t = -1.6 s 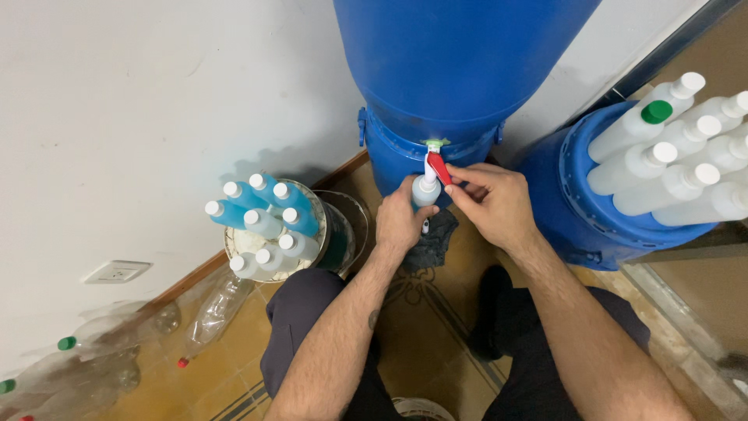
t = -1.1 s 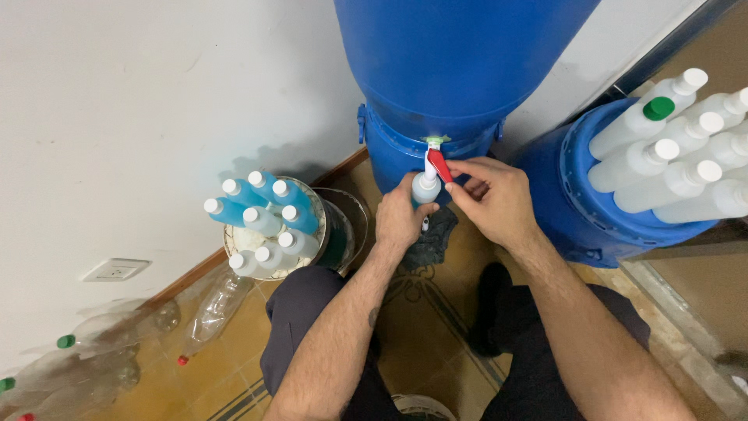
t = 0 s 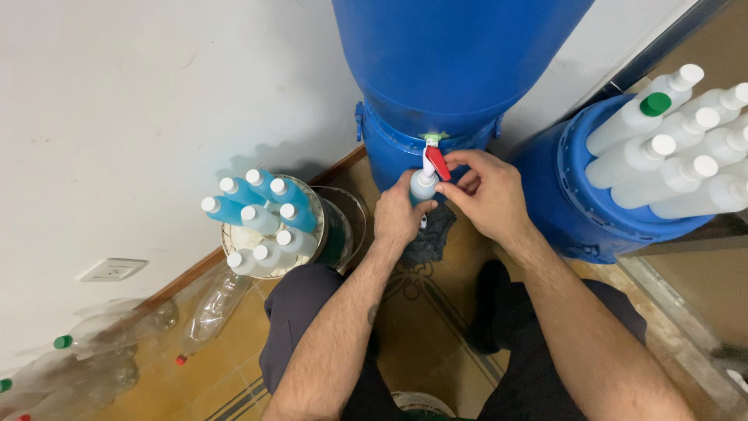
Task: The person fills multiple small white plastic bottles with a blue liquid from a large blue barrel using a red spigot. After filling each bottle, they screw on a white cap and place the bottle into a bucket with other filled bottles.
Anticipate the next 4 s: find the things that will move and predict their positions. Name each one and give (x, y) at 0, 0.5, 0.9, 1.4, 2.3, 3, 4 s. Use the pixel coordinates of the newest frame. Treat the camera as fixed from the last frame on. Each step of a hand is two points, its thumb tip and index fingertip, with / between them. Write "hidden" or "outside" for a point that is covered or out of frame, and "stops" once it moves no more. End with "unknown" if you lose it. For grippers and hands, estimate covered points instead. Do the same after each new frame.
right hand: (442, 184)/(444, 159) (437, 186)/(444, 159) (437, 183)/(444, 159) (439, 181)/(444, 157) (442, 178)/(445, 157) (447, 168)/(446, 152) (457, 218)/(446, 184)

